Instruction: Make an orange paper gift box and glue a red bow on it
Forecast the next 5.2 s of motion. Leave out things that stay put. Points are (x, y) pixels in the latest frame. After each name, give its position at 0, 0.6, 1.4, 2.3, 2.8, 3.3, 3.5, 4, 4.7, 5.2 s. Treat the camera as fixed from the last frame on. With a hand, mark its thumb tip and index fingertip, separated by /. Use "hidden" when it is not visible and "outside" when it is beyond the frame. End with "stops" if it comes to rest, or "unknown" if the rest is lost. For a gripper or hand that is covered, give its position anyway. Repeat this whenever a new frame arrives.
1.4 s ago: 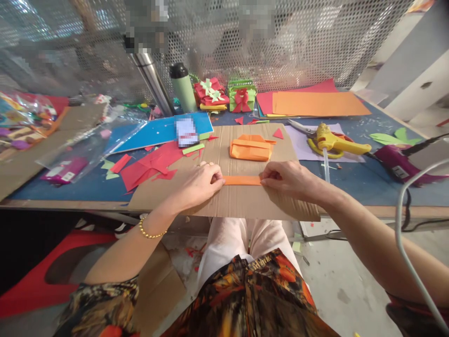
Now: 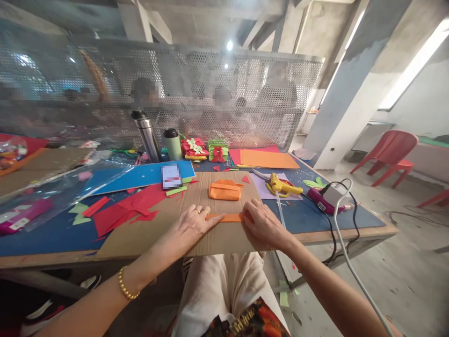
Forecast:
folded orange paper strip: (229, 218) (220, 218) (223, 218) (220, 218) (216, 217) (222, 217) (224, 217) (225, 216) stops
left hand: (193, 217)/(218, 210) (206, 229)/(226, 211) (220, 230)/(226, 221) (195, 236)/(206, 219) (184, 230)/(191, 213) (229, 254)/(217, 216) (220, 250)/(212, 215) (204, 211)/(203, 217) (204, 205)/(205, 211) (203, 204)/(204, 207)
right hand: (242, 211)/(240, 215) (245, 214)/(247, 222) (256, 221)/(261, 234) (226, 235)/(229, 221) (225, 234)/(229, 220) (227, 234)/(231, 221) (230, 235)/(233, 222) (239, 221)/(238, 226) (237, 209)/(238, 218) (237, 208)/(239, 213)

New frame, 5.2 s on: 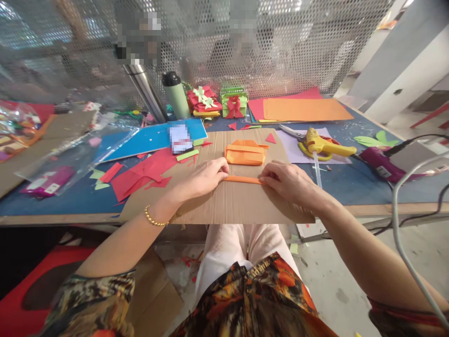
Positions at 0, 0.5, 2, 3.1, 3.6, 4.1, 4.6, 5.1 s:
folded orange paper strip: (243, 179) (242, 179) (244, 180) (237, 171) (246, 132) (245, 142) stops
left hand: (218, 170)/(219, 173) (213, 170)/(212, 175) (234, 178)/(240, 178) (232, 166)/(238, 171) (238, 142)/(226, 147) (239, 144)/(233, 153) (235, 145)/(228, 155) (233, 139)/(229, 150)
right hand: (258, 173)/(259, 179) (258, 174)/(260, 178) (261, 175)/(260, 180) (249, 164)/(248, 169) (240, 138)/(248, 143) (238, 144)/(252, 150) (239, 144)/(257, 152) (248, 126)/(267, 142)

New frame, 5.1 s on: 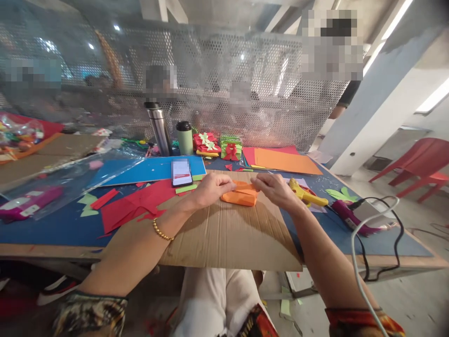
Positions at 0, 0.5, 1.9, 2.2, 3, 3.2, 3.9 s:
folded orange paper strip: (241, 186) (239, 190) (238, 184) (236, 189) (242, 182) (227, 200) (210, 194)
left hand: (230, 182)/(225, 190) (233, 185)/(228, 197) (215, 188)/(207, 193) (199, 163)/(197, 172) (200, 182)/(196, 191) (214, 166)/(214, 174) (224, 189)/(220, 195)
right hand: (244, 174)/(258, 188) (232, 186)/(240, 195) (247, 177)/(257, 186) (249, 178)/(259, 188) (254, 174)/(263, 184) (244, 185)/(255, 194) (273, 157)/(273, 167)

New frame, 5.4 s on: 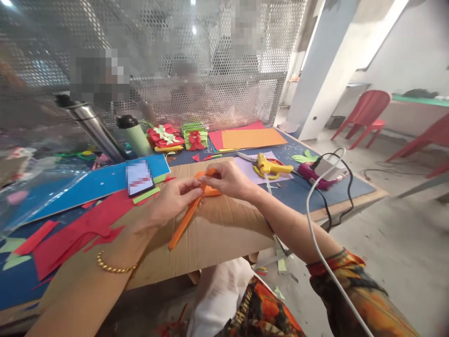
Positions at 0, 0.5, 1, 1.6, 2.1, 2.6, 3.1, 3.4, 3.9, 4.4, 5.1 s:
folded orange paper strip: (193, 209) (191, 183) (187, 188) (182, 187) (185, 189) stops
yellow hot glue gun: (267, 168) (263, 164) (263, 159) (218, 147) (214, 157) (216, 157) (217, 159) (219, 157) (216, 159) (218, 159) (228, 149)
left hand: (203, 189)/(197, 191) (192, 172)/(189, 176) (189, 174)/(185, 175) (188, 172)/(182, 175) (184, 170)/(187, 175) (185, 171)/(189, 175) (186, 169)/(189, 176) stops
right hand: (190, 174)/(206, 181) (265, 165)/(264, 161) (258, 164)/(263, 162) (206, 154)/(216, 169) (205, 161)/(211, 180) (206, 159)/(213, 179) (206, 162)/(217, 183) (210, 163)/(219, 181) (205, 164)/(221, 184) (207, 162)/(224, 185) (215, 155)/(224, 173)

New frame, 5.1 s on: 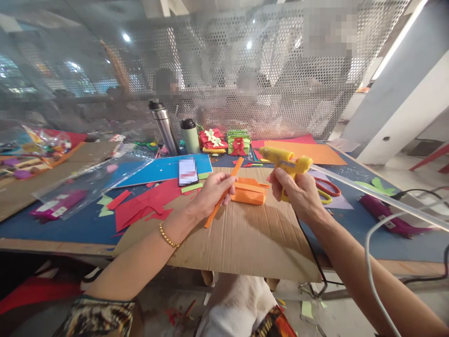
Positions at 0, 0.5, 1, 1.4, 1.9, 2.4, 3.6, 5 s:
folded orange paper strip: (225, 192) (230, 202) (233, 205) (237, 203) (233, 190) (229, 183) (228, 182) (241, 192)
yellow hot glue gun: (287, 162) (287, 159) (281, 164) (289, 160) (300, 157) (278, 170) (267, 175) (277, 170)
left hand: (232, 172)/(231, 179) (243, 185)/(238, 193) (245, 190)/(241, 199) (247, 195)/(241, 203) (237, 180)/(236, 189) (224, 170)/(230, 178) (227, 166)/(230, 176) (247, 181)/(242, 193)
right hand: (266, 165)/(270, 185) (256, 164)/(261, 172) (252, 178)/(259, 174) (260, 172)/(266, 171) (276, 153)/(271, 169) (260, 166)/(256, 191) (250, 178)/(259, 203) (246, 176)/(253, 175)

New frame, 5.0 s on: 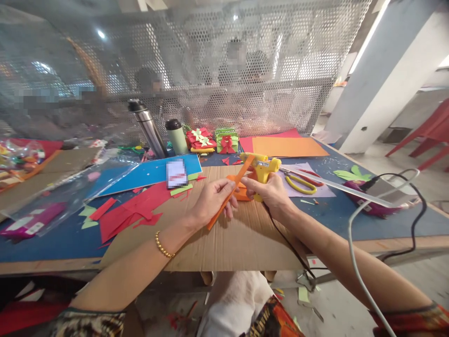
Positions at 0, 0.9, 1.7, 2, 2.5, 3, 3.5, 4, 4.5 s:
folded orange paper strip: (231, 190) (237, 198) (240, 197) (233, 186) (212, 169) (215, 171) (213, 169) stops
yellow hot glue gun: (262, 166) (272, 161) (273, 160) (274, 159) (249, 177) (249, 178) (247, 182) (245, 186) (245, 186)
left hand: (235, 178)/(232, 191) (245, 190)/(235, 200) (245, 193)/(239, 202) (235, 184)/(233, 191) (212, 163)/(211, 168) (215, 164)/(214, 171) (212, 162)/(212, 169) stops
right hand: (233, 174)/(241, 172) (245, 169)/(255, 176) (240, 171)/(252, 175) (249, 159)/(251, 164) (241, 178)/(243, 201) (236, 182)/(249, 200) (232, 187)/(250, 201) (229, 193)/(236, 203) (230, 192)/(225, 187)

